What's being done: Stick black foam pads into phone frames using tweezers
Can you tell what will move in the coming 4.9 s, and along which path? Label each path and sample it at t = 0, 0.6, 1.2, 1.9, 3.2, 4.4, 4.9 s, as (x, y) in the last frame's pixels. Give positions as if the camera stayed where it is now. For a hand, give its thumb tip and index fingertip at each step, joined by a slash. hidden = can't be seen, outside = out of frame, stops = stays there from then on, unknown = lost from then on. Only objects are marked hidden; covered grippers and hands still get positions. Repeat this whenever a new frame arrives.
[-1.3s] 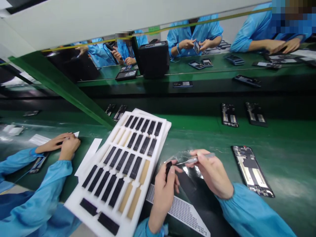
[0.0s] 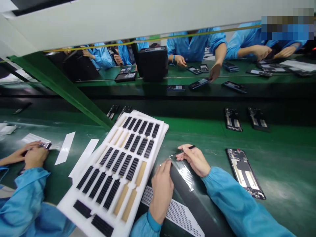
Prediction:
black tweezers: (185, 151) (204, 187) (224, 199) (184, 194) (208, 213) (224, 222) (231, 232)
small black plastic phone component: (171, 181) (174, 190) (162, 204) hidden hidden (190, 223) (197, 230)
left hand: (166, 172)/(172, 161) (180, 188)/(181, 181) (161, 196)/(164, 186) (147, 235)/(157, 206) outside/(185, 218) (196, 227)/(198, 214) (202, 233)/(207, 223)
right hand: (184, 147)/(178, 150) (202, 183)/(192, 177) (220, 189)/(206, 182) (178, 192)/(175, 192) (205, 212)/(199, 214) (221, 218)/(208, 195) (224, 226)/(213, 206)

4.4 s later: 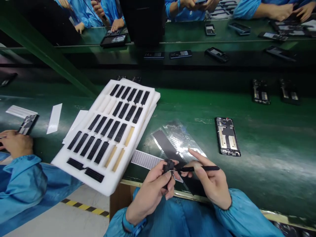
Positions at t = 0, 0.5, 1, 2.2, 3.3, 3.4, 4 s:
black tweezers: (197, 169) (201, 173) (207, 179) (242, 118) (194, 119) stops
small black plastic phone component: (169, 170) (173, 174) (177, 176) (186, 151) hidden hidden hidden
left hand: (173, 172)/(177, 165) (177, 176)/(182, 170) (180, 178)/(186, 172) (189, 149)/(191, 147) (167, 140)/(176, 129) stops
right hand: (195, 166)/(188, 151) (196, 170)/(189, 156) (200, 177)/(194, 162) (241, 112)/(233, 109) (193, 115)/(190, 121) (193, 115)/(190, 121) (190, 117)/(186, 122)

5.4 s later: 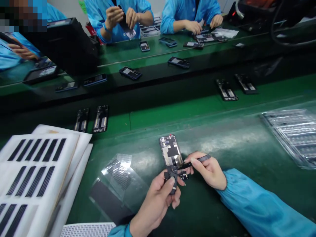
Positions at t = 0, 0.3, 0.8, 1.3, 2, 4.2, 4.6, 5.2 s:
black tweezers: (194, 162) (193, 165) (195, 167) (215, 138) (198, 142) hidden (159, 194) (92, 180)
black phone frame with silver interior: hidden hidden hidden hidden hidden (179, 163) (171, 178) (171, 178)
small black plastic phone component: (172, 178) (173, 178) (173, 178) (178, 175) (178, 174) hidden hidden hidden
left hand: (175, 177)/(178, 179) (177, 179)/(181, 181) (176, 177)/(182, 180) (175, 183)/(186, 171) (171, 180)/(182, 173) (179, 210)/(179, 197) outside/(159, 234) (90, 215)/(100, 187)
right hand: (191, 159)/(185, 162) (190, 162)/(184, 165) (192, 165)/(185, 167) (209, 130)/(200, 129) (195, 147)/(191, 148) (177, 172)/(182, 158) (147, 180)/(154, 185) (77, 185)/(97, 178)

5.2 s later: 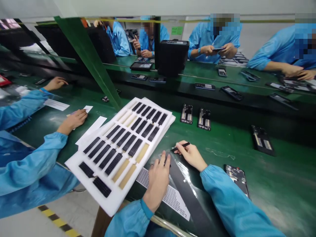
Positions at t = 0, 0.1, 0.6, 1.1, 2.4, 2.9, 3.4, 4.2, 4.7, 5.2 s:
black tweezers: (180, 147) (179, 146) (200, 174) (204, 185) (200, 200) (204, 145) (194, 144) (212, 166) (226, 190) (235, 207)
small black plastic phone component: (203, 197) (197, 192) (171, 170) (174, 179) hidden hidden hidden (183, 165) (192, 181) (195, 193)
left hand: (160, 169)/(169, 156) (161, 168)/(170, 155) (176, 168)/(181, 162) (180, 180)/(184, 171) (158, 210)/(174, 197) (163, 179)/(177, 166) (167, 161)/(177, 149) (189, 167)/(191, 168) (200, 188)/(202, 185) (202, 199)/(206, 196)
right hand: (176, 144)/(175, 148) (175, 143)/(174, 148) (199, 170)/(190, 163) (200, 180)/(189, 173) (195, 196)/(188, 196) (203, 144)/(198, 147) (192, 140)/(188, 144) (208, 163)/(198, 163) (221, 184)/(206, 181) (225, 199)/(216, 201)

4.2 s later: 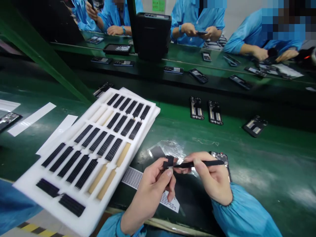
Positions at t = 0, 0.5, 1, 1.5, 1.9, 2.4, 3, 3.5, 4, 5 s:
black tweezers: (199, 164) (215, 191) (223, 209) (233, 177) (187, 188) (186, 189) (184, 186) (261, 162) (235, 153) (252, 152)
small black plastic phone component: (169, 165) (178, 185) (182, 197) (162, 183) hidden hidden hidden hidden hidden hidden
left hand: (175, 167)/(178, 166) (186, 193)/(189, 186) (189, 204)/(193, 198) (168, 192)/(170, 176) (145, 211)/(164, 191) (148, 205)/(163, 188) (149, 205)/(163, 187) (151, 200)/(171, 180) (200, 166)/(212, 155) (202, 186)/(218, 170)
right hand: (195, 161)/(184, 161) (209, 185)/(193, 182) (213, 201)/(204, 204) (227, 176)/(214, 176) (184, 187)/(178, 188) (182, 188)/(176, 187) (180, 184)/(174, 186) (249, 159)/(238, 156) (234, 150)/(223, 151) (252, 148)/(238, 147)

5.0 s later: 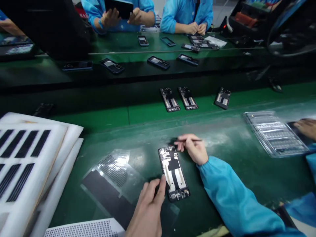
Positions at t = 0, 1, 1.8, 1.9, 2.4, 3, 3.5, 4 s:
black tweezers: (189, 141) (190, 131) (193, 159) (188, 158) (181, 157) (180, 158) (180, 159) (185, 153)
small black plastic phone component: hidden (181, 189) (177, 187) (175, 182) (175, 179) (173, 185) (178, 191) hidden
left hand: (153, 201)/(165, 175) (177, 199)/(185, 189) (182, 194)/(186, 186) (183, 196)/(185, 188) (186, 198)/(190, 180) (177, 191)/(185, 187) (183, 205)/(185, 193) (180, 199)/(184, 193)
right hand: (187, 137)/(178, 139) (190, 126)/(185, 130) (185, 156)/(187, 163) (182, 158)/(185, 162) (178, 158)/(180, 160) (179, 158)/(180, 159) (179, 158)/(180, 159) (178, 154)/(181, 162)

